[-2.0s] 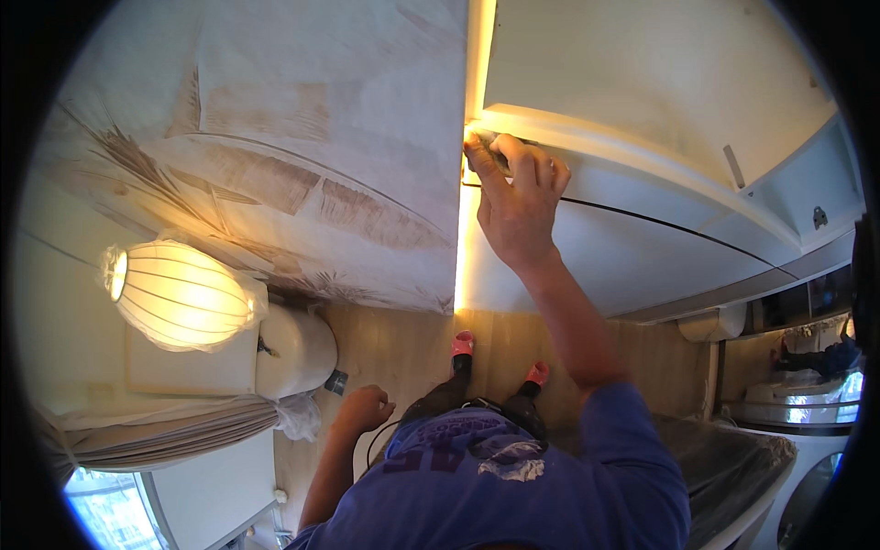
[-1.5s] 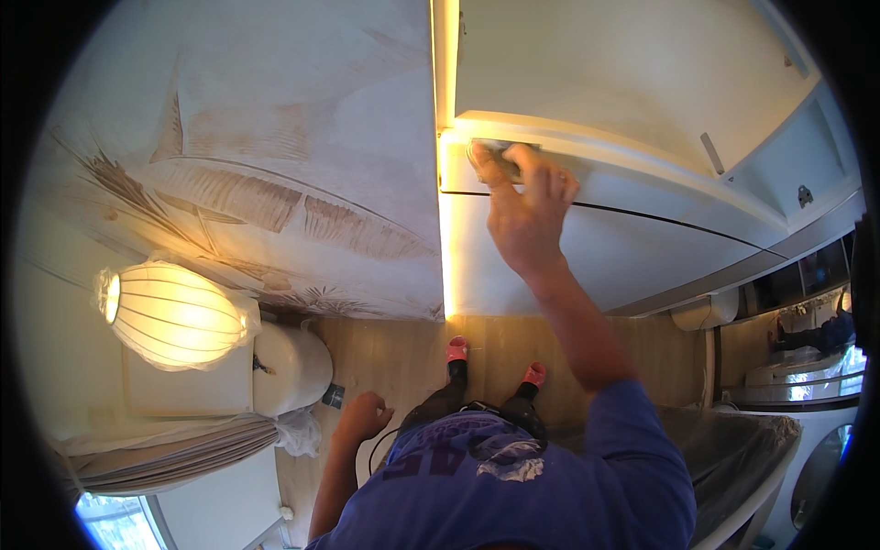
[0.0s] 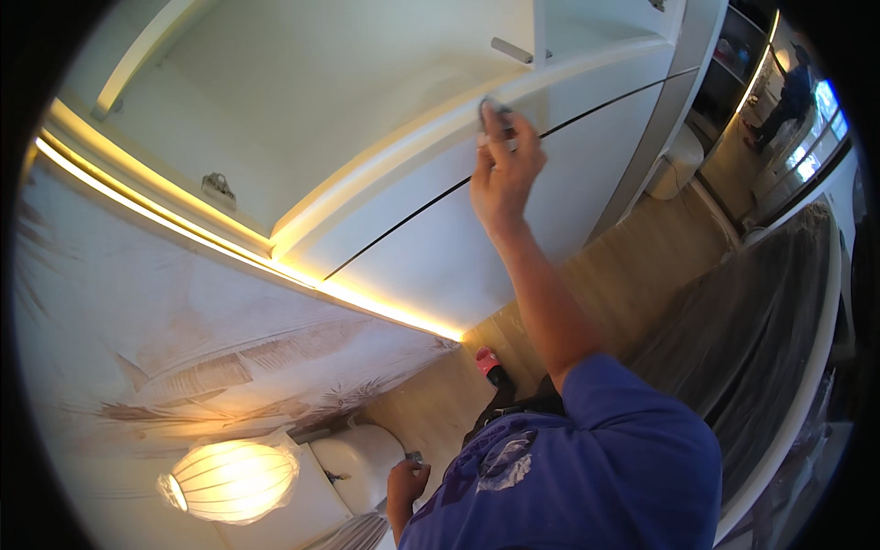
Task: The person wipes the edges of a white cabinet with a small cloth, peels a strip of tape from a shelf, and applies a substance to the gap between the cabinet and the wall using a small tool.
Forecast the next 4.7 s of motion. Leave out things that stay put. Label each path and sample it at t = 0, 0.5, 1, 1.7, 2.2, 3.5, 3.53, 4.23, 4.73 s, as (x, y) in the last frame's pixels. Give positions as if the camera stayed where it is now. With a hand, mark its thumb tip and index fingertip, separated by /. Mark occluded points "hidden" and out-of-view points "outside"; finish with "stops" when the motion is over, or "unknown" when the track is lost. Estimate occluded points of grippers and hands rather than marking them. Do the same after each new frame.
folded gray sandpaper piece: (494, 118) (534, 98) (538, 108) (538, 104) (546, 104) (602, 119) (612, 113) (589, 26) (577, 25)
left hand: (429, 467)/(421, 469) (427, 466)/(420, 466) (428, 460)/(420, 463) (430, 462)/(422, 462) (428, 461)/(420, 461) (474, 333)/(465, 343) (479, 324)/(470, 334) (546, 177)/(518, 163) (559, 146)/(516, 144)
right hand: (479, 141)/(484, 107) (532, 118)/(537, 92) (534, 124)/(540, 100) (539, 115)/(541, 92) (552, 117)/(550, 95) (618, 113)/(608, 96) (627, 106)/(618, 89) (580, 13)/(569, 15) (573, 15)/(560, 13)

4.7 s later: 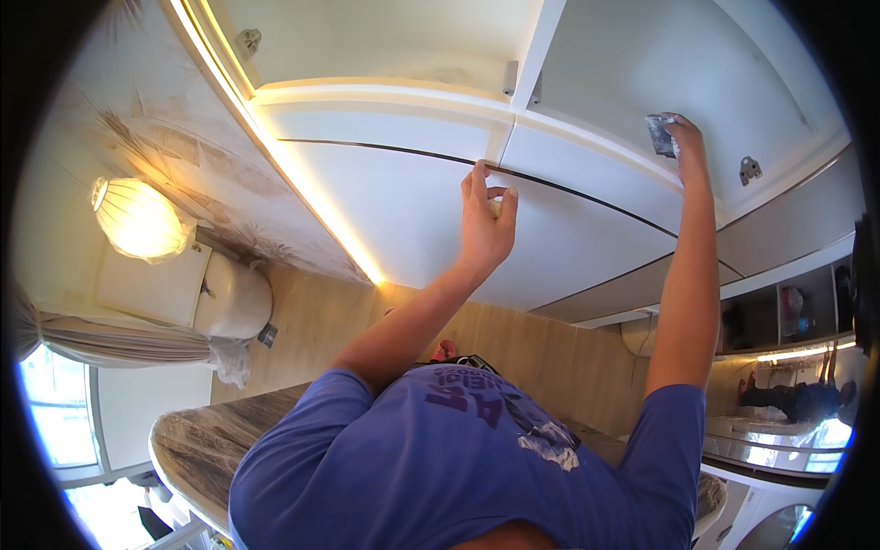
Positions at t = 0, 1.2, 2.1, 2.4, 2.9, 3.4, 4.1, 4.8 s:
left hand: (511, 191)/(482, 160) (491, 180)/(488, 174) (484, 166)/(483, 173) (479, 167)/(478, 170) (480, 167)/(480, 171) (485, 166)/(486, 172) (492, 175)/(488, 166) (489, 179)/(487, 175)

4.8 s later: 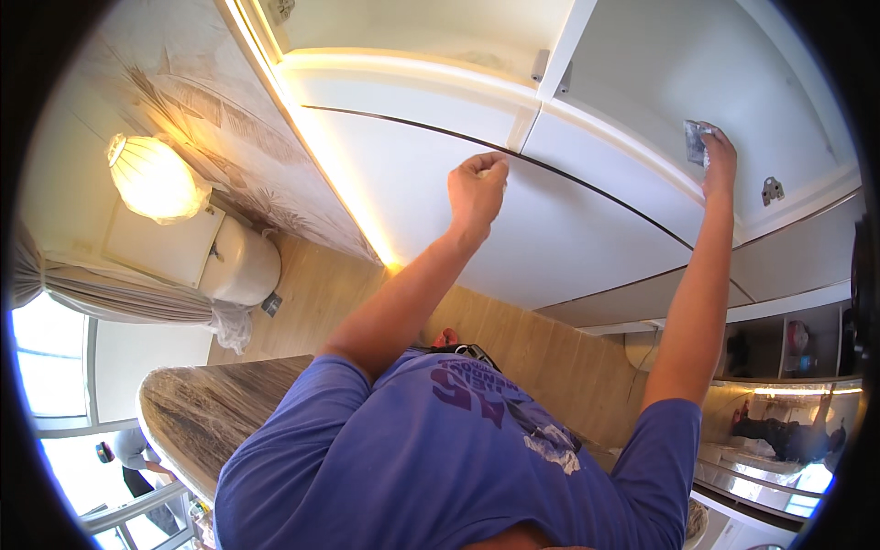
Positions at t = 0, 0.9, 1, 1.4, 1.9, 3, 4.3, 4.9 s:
folded gray sandpaper piece: (697, 142) (692, 139) (692, 141) (696, 140) (695, 141) (701, 144) (722, 153) (508, 164)
short masking tape strip: (521, 129) (521, 129) (521, 129) (521, 129) (521, 127) (527, 138) (431, 246) (383, 261)
left hand: (510, 167)/(509, 164) (506, 151)/(506, 155) (510, 149)/(511, 152) (499, 158)/(496, 158) (505, 149)/(502, 155) (512, 157)/(511, 166) (419, 260)/(412, 260) (372, 274)/(367, 270)
right hand: (705, 134)/(698, 123) (701, 132)/(694, 121) (701, 132)/(694, 122) (705, 133)/(697, 122) (706, 131)/(698, 119) (710, 135)/(702, 123) (732, 152)/(742, 147) (511, 173)/(517, 169)

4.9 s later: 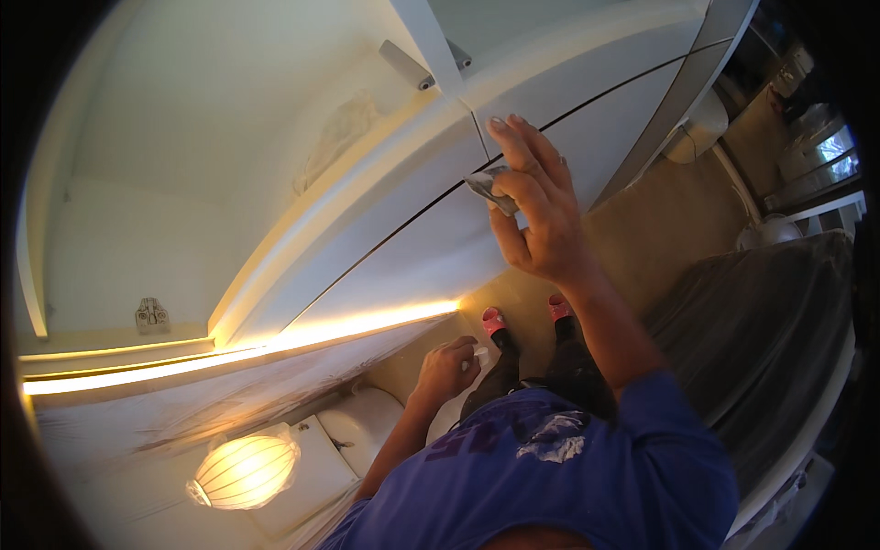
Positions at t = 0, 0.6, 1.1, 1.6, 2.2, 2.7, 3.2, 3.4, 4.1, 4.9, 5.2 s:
folded gray sandpaper piece: (492, 190) (474, 216) (487, 168) (467, 156) (480, 170) (475, 157) (459, 140) (466, 153) (500, 171) (478, 157) (472, 148)
short masking tape strip: (480, 355) (455, 409) (435, 419) (431, 430) (429, 429) (431, 428) (438, 431) (440, 432) (429, 423) stops
left hand: (477, 362)/(469, 363) (453, 413)/(446, 416) (433, 423)/(425, 427) (428, 435)/(421, 439) (428, 432)/(421, 435) (429, 430)/(423, 434) (436, 432)/(430, 435) (439, 434)/(435, 434) (431, 423)/(428, 426) stops
right hand: (503, 193)/(506, 187) (486, 222)/(486, 216) (486, 178)/(495, 158) (458, 168)/(477, 141) (469, 175)/(482, 150) (465, 165)/(478, 139) (455, 157)/(469, 127) (461, 167)/(472, 137) (492, 180)/(500, 156) (474, 167)/(485, 139) (472, 160)/(480, 132)

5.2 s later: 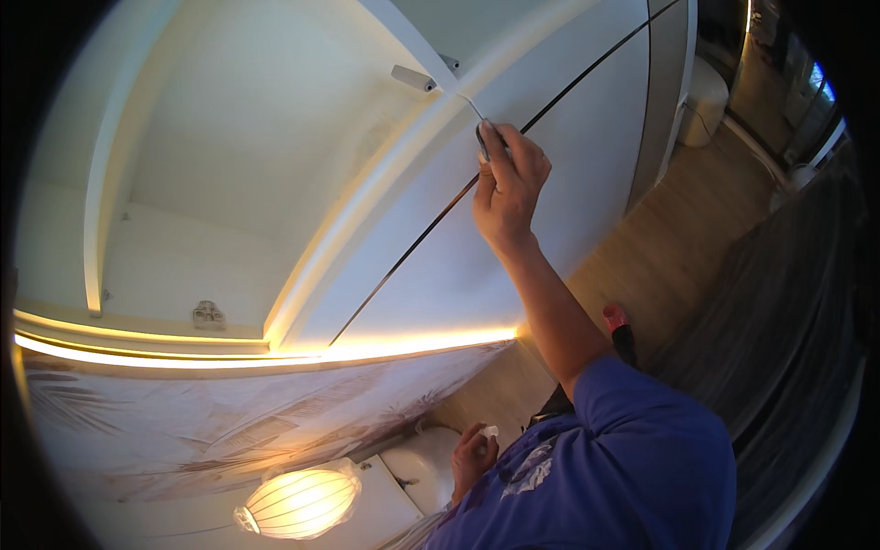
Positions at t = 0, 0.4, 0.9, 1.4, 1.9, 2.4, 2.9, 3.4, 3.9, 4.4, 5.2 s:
folded gray sandpaper piece: (483, 142) (475, 118) (502, 127) (492, 189) (512, 171) (492, 181) (503, 158) (504, 158) (498, 163) (491, 166) (486, 149)
short masking tape strip: (490, 432) (491, 432) (492, 425) (504, 416) (510, 430) (506, 432) (467, 445) (475, 444) (463, 440) (477, 433) (472, 439)
left hand: (494, 438)/(488, 442) (494, 437)/(490, 441) (494, 430)/(491, 435) (508, 421)/(504, 426) (516, 428)/(509, 432) (519, 436)/(503, 414) (459, 436)/(451, 427) (466, 436)/(457, 426) (457, 432)/(447, 422) (472, 426)/(462, 415) (468, 434)/(457, 424)
right hand: (486, 153)/(485, 126) (477, 137)/(476, 106) (498, 126)/(485, 110) (497, 177)/(492, 174) (518, 155)/(508, 146) (486, 144)/(486, 139) (486, 119)/(489, 124) (486, 114)/(495, 122) (479, 115)/(490, 127) (477, 123)/(486, 128) (477, 112)/(491, 113)

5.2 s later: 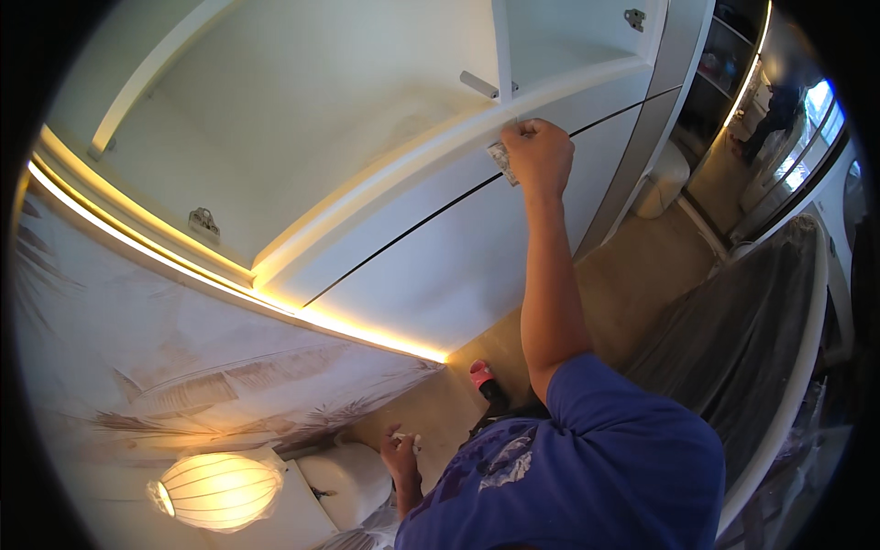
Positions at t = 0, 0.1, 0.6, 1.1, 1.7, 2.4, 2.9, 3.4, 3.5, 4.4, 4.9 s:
folded gray sandpaper piece: (503, 161) (500, 159) (502, 167) (500, 159) (500, 167) (498, 177) (505, 184) (489, 217) (486, 226) (458, 358) (444, 414)
short masking tape strip: (415, 441) (414, 442) (410, 446) (412, 445) (411, 448) (413, 445) (412, 444) (418, 432) (418, 431) (334, 409) hidden
long masking tape strip: (380, 191) (380, 191) (380, 191) (380, 191) (380, 191) (380, 188) (378, 190) (387, 196) (386, 197) (342, 355) (389, 408)
left hand: (412, 435)/(400, 425) (410, 436)/(398, 425) (406, 440)/(394, 430) (406, 439)/(393, 429) (405, 441)/(392, 432) (406, 439)/(393, 430) (406, 439)/(395, 429) (411, 425)/(404, 417) (410, 423)/(403, 416) (348, 393)/(336, 379) (384, 440)/(374, 428)
right hand: (509, 130)/(515, 135) (509, 130)/(516, 132) (514, 134)/(519, 136) (512, 128)/(517, 132) (512, 135)/(518, 137) (508, 148)/(513, 145) (503, 144)/(517, 140) (495, 175)/(498, 172) (491, 185)/(493, 182) (419, 482)/(406, 482) (440, 426)/(426, 416)

